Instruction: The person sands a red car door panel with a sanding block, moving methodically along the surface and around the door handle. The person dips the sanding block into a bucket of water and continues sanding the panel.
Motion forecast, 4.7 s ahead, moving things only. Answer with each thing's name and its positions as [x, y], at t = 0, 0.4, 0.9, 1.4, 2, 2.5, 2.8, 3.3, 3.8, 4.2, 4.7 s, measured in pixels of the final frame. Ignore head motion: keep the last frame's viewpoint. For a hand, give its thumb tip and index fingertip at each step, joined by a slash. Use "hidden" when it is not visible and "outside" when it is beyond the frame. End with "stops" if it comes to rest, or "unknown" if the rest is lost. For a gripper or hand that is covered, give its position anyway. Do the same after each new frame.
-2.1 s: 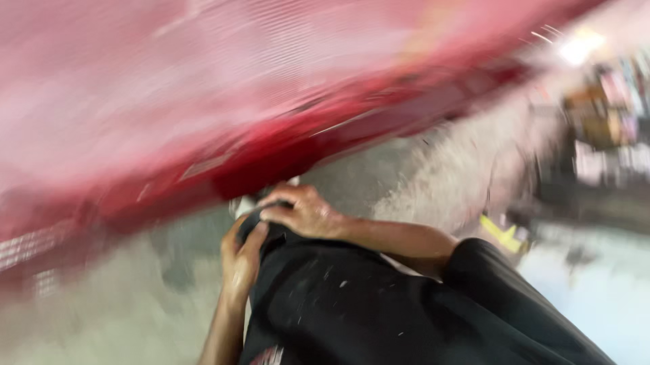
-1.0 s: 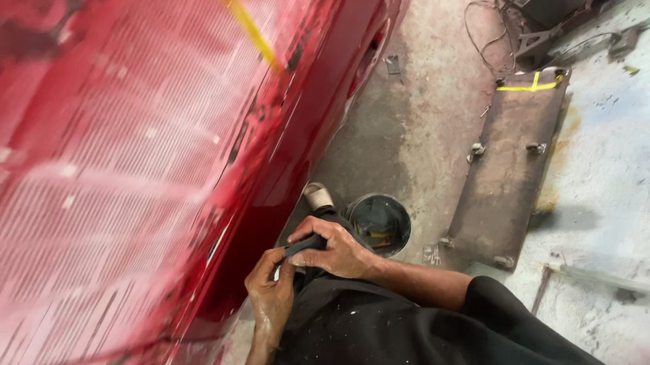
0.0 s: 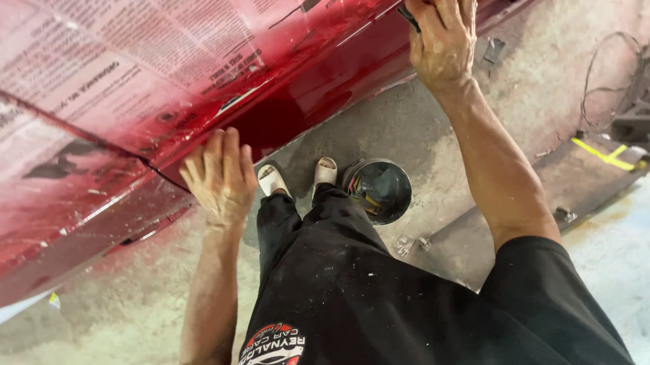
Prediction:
dark sanding block wrapped in sandpaper: [409, 14] [401, 14] [271, 101] hidden hidden hidden hidden hidden hidden hidden hidden
left hand: [245, 147]/[232, 131] [214, 155]/[194, 141] [211, 172]/[199, 155] [191, 231]/[185, 223] [204, 207]/[202, 198] [286, 138]/[296, 116] [316, 97]/[331, 70] [318, 97]/[328, 72] stops
right hand: [423, 29]/[414, 7] [412, 21]/[402, 0] [278, 103]/[273, 94] [229, 160]/[214, 148] [285, 126]/[271, 111] [344, 75]/[332, 58] outside outside outside [395, 46]/[380, 26] [425, 10]/outside

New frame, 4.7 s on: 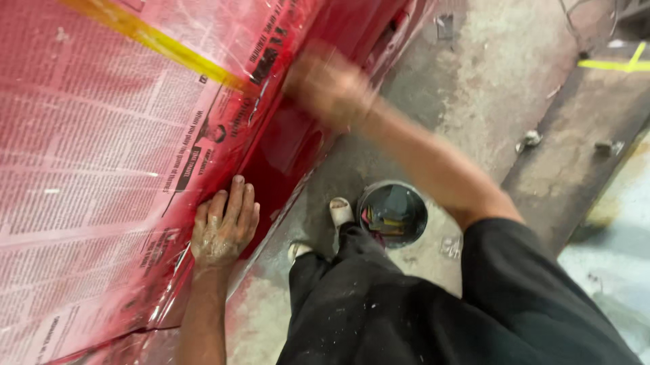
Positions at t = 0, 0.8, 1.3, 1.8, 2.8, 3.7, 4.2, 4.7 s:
dark sanding block wrapped in sandpaper: hidden [325, 48] [325, 55] [329, 39] outside hidden hidden hidden
left hand: [254, 202]/[247, 184] [260, 202]/[251, 182] [267, 205]/[256, 183] [267, 207]/[256, 186] [312, 108]/[304, 81] [309, 116]/[300, 90] stops
right hand: [303, 90]/[282, 84] [316, 39]/[329, 34] [324, 30]/[332, 25] [326, 25]/[334, 21] outside unknown

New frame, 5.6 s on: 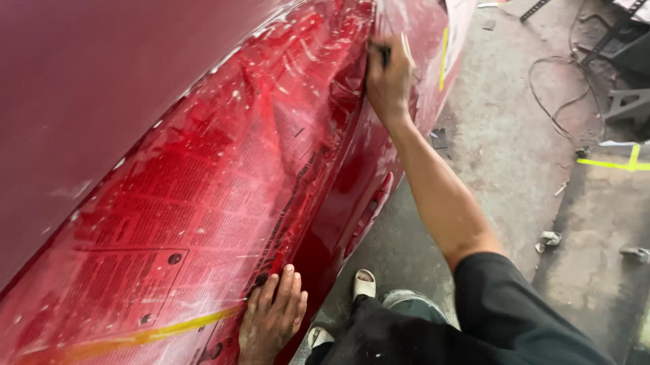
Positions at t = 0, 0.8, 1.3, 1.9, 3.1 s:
dark sanding block wrapped in sandpaper: [380, 53] [375, 63] [407, 92] [418, 216] [346, 128]
left hand: [303, 293]/[295, 273] [300, 295]/[292, 273] [297, 289]/[289, 269] [306, 260]/[308, 239] [301, 258]/[314, 236]
right hand: [380, 31]/[381, 34] [373, 39]/[372, 40] [412, 79]/[414, 69] [411, 221]/[407, 214] [335, 159]/[352, 125]

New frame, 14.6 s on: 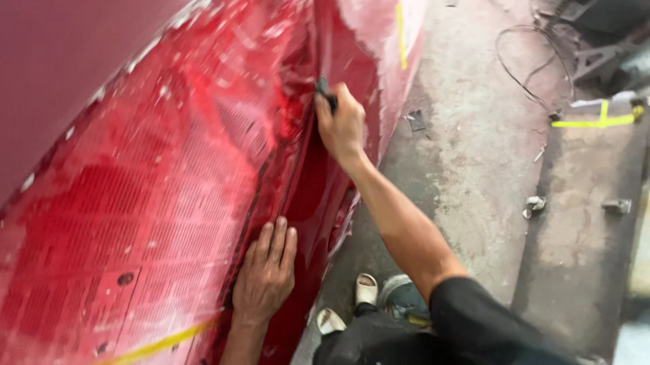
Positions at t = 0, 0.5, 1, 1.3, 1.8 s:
dark sanding block wrapped in sandpaper: [326, 94] [317, 89] [294, 206] [270, 295] [271, 300]
left hand: [284, 254]/[288, 228] [288, 246]/[286, 229] [284, 292]/[274, 275] outside outside
right hand: [319, 87]/[328, 87] [316, 103]/[324, 106] [288, 210]/[297, 212] [263, 301]/[274, 302] [270, 306]/[276, 292]

